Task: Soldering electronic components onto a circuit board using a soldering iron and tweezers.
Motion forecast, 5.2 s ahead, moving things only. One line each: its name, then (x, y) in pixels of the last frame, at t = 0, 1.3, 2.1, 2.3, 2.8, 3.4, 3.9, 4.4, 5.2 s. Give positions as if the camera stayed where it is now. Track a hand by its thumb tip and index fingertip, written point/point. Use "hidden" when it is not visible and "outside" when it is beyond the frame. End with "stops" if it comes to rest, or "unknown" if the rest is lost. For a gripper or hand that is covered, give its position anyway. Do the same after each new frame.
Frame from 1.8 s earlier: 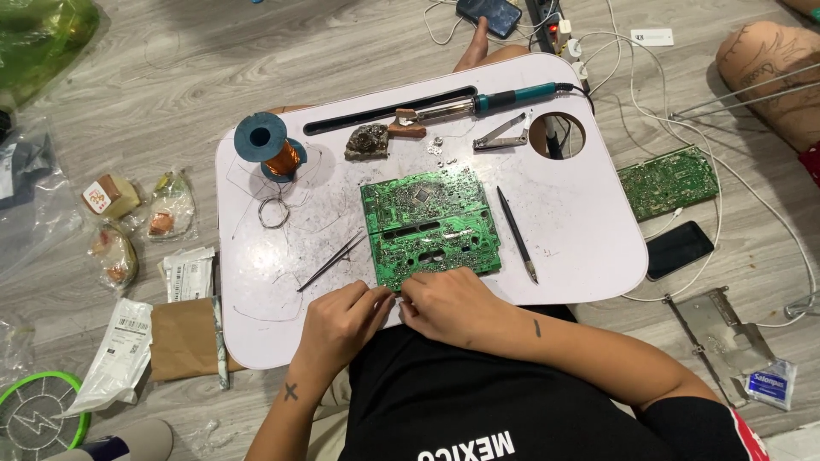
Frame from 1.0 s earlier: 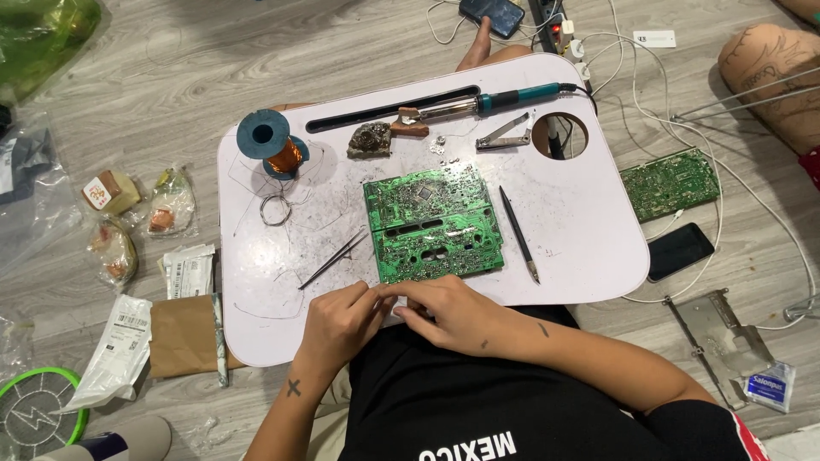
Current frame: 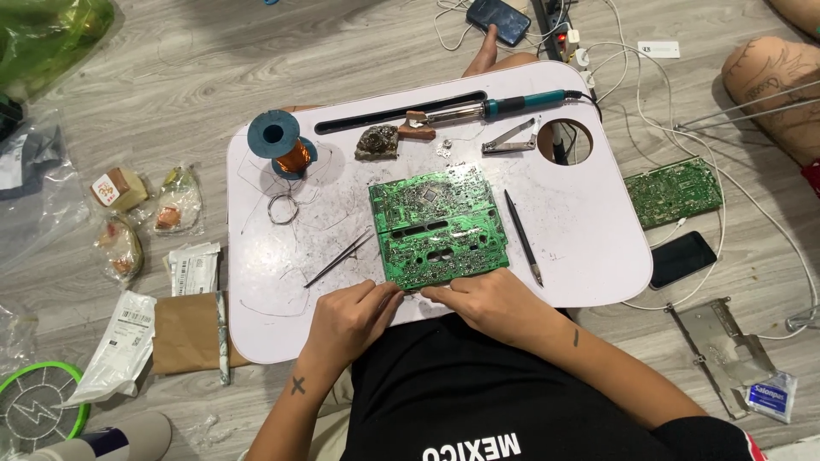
left hand: (397, 290)/(395, 289) (416, 299)/(416, 287) (420, 294)/(413, 263) (420, 294)/(411, 261) (421, 294)/(415, 264) (418, 292)/(416, 271) (418, 298)/(416, 271) (419, 294)/(416, 270) (417, 291)/(408, 266)
right hand: (443, 294)/(423, 292) (429, 281)/(416, 281) (470, 285)/(459, 285) (473, 283)/(456, 282) (476, 285)/(456, 279) (472, 275)/(460, 272) (416, 285)/(427, 283) (431, 281)/(439, 281) (482, 263)/(477, 257)

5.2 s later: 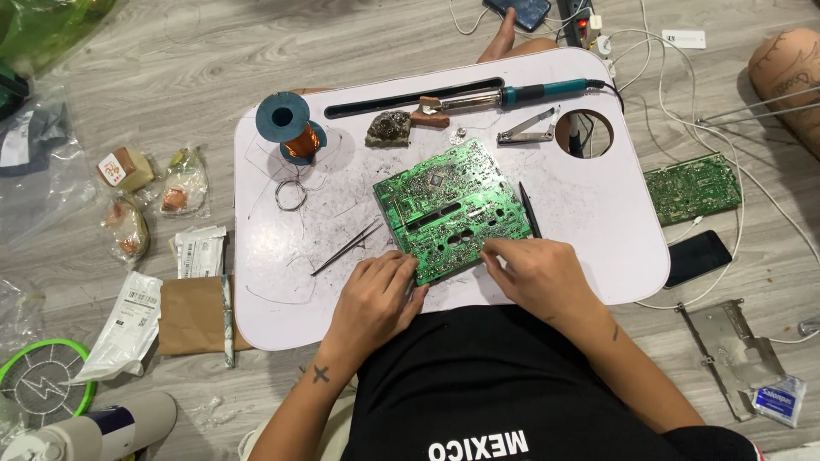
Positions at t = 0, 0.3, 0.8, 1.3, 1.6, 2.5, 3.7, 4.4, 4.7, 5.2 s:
right hand: (492, 255)/(487, 249) (504, 249)/(499, 241) (506, 248)/(504, 241) (498, 231)/(496, 223) (502, 227)/(501, 220) (518, 251)/(519, 246) (475, 267)/(473, 268) (473, 272)/(465, 276) (477, 268)/(467, 273) (478, 262)/(466, 268)

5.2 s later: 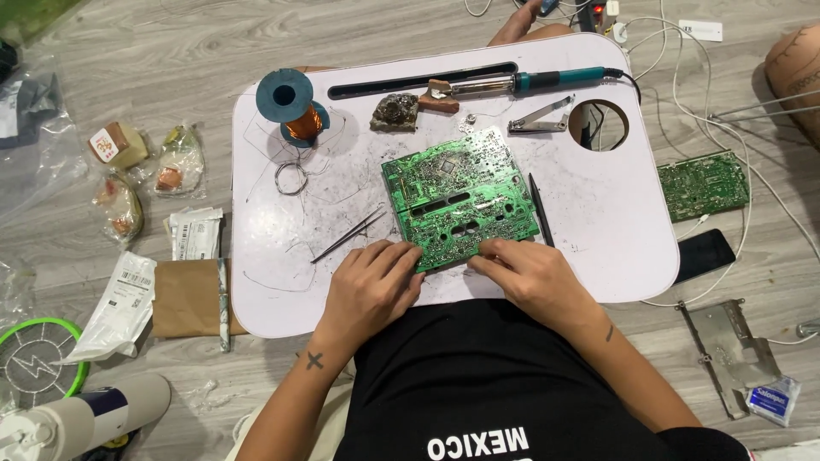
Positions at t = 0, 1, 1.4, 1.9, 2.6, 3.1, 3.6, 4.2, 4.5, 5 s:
left hand: (419, 267)/(421, 246) (418, 268)/(426, 257) (419, 268)/(427, 257) (418, 267)/(426, 256) (415, 266)/(423, 257) (454, 261)/(460, 255) (471, 251)/(474, 253) (461, 251)/(464, 255) stops
right hand: (485, 254)/(472, 259) (483, 255)/(470, 259) (501, 248)/(486, 252) (504, 244)/(494, 250) (509, 247)/(492, 251) (510, 249)/(493, 251) (509, 249)/(491, 251) (489, 255)/(479, 254) (491, 251)/(480, 252) (486, 246)/(479, 246)

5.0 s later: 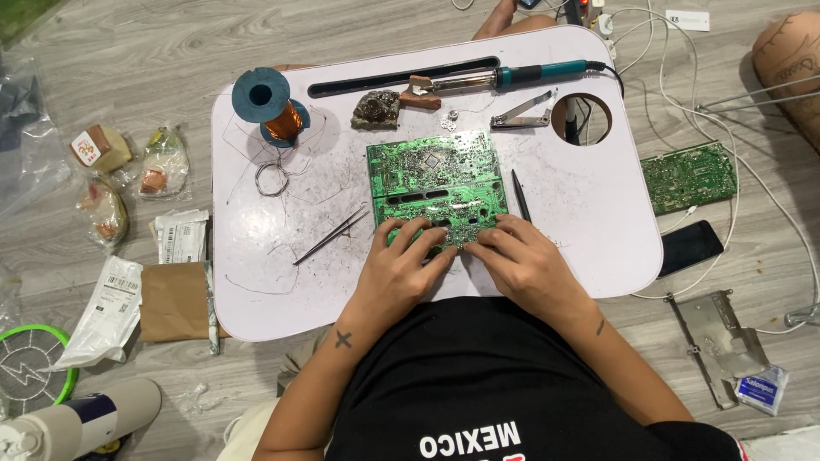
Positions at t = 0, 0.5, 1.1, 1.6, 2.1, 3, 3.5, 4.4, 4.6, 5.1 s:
left hand: (449, 247)/(450, 249) (448, 248)/(448, 250) (454, 248)/(452, 251) (452, 250)/(454, 245) (453, 251)/(451, 251) (452, 249)/(452, 251) (451, 252)/(449, 256) (400, 270)/(412, 262) (402, 265)/(409, 261) (315, 255)/(312, 260)

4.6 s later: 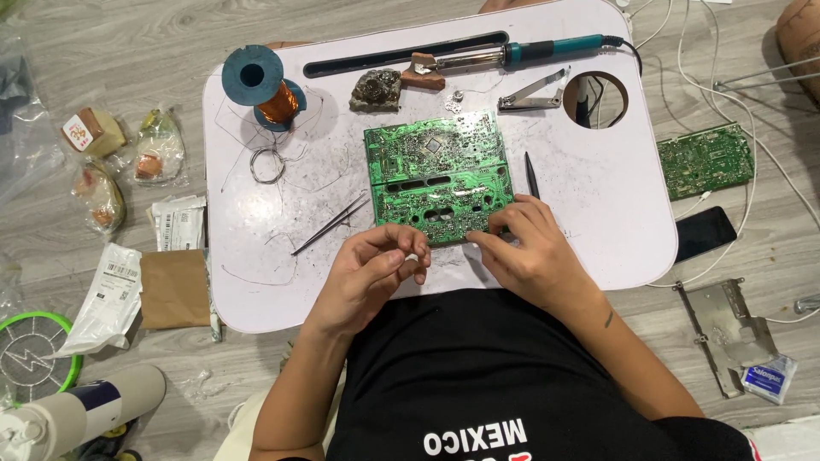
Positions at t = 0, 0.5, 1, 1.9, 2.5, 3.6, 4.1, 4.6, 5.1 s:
square green circuit board with slots: (438, 182) (438, 181) (438, 180) (445, 203) stops
black tweezers: (329, 225) (329, 225) (332, 221) (372, 217) (431, 120) (436, 120) stops
teal-handled soldering iron: (514, 54) (514, 54) (514, 54) (514, 54) (514, 54) (506, 45) (507, 32) (485, 11) (481, 17)
left hand: (402, 253)/(409, 249) (311, 244)/(308, 249) (337, 228)/(327, 214) (369, 225)/(382, 220) (398, 128)/(410, 124) (416, 123)/(427, 112) (428, 118)/(433, 111) (422, 116)/(432, 104) (421, 111)/(428, 105)
right hand: (482, 233)/(474, 236) (481, 235)/(472, 233) (504, 218)/(498, 195) (508, 208)/(501, 193) outside/(594, 19) (553, 54)/(546, 42) (561, 30)/(557, 43) outside/(557, 12) outside/(582, 18)

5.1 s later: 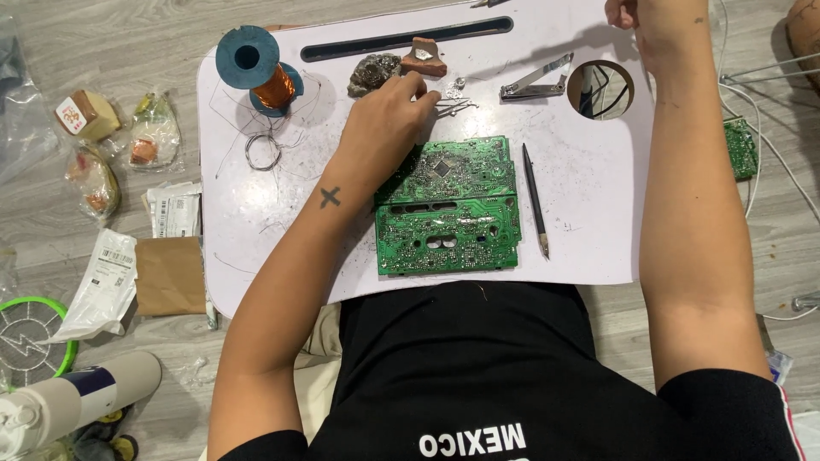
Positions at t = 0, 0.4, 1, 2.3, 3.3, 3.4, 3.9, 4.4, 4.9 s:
black tweezers: (441, 109) (442, 107) (441, 109) (404, 167) (448, 108) (449, 106) (455, 106) (457, 109) (469, 96)
teal-handled soldering iron: (492, 3) (502, 4) outside (537, 64) (576, 1) outside stops
left hand: (423, 103)/(431, 96) (425, 108)/(436, 94) (431, 104)/(435, 101) (366, 145)/(390, 150) (421, 99)/(427, 94) (428, 100)/(438, 89) (434, 99)/(444, 88) (433, 93)/(439, 86) (446, 81)/(448, 79)
right hand: outside/(599, 4) outside/(603, 4) outside (560, 23)/(561, 15) outside outside outside outside outside

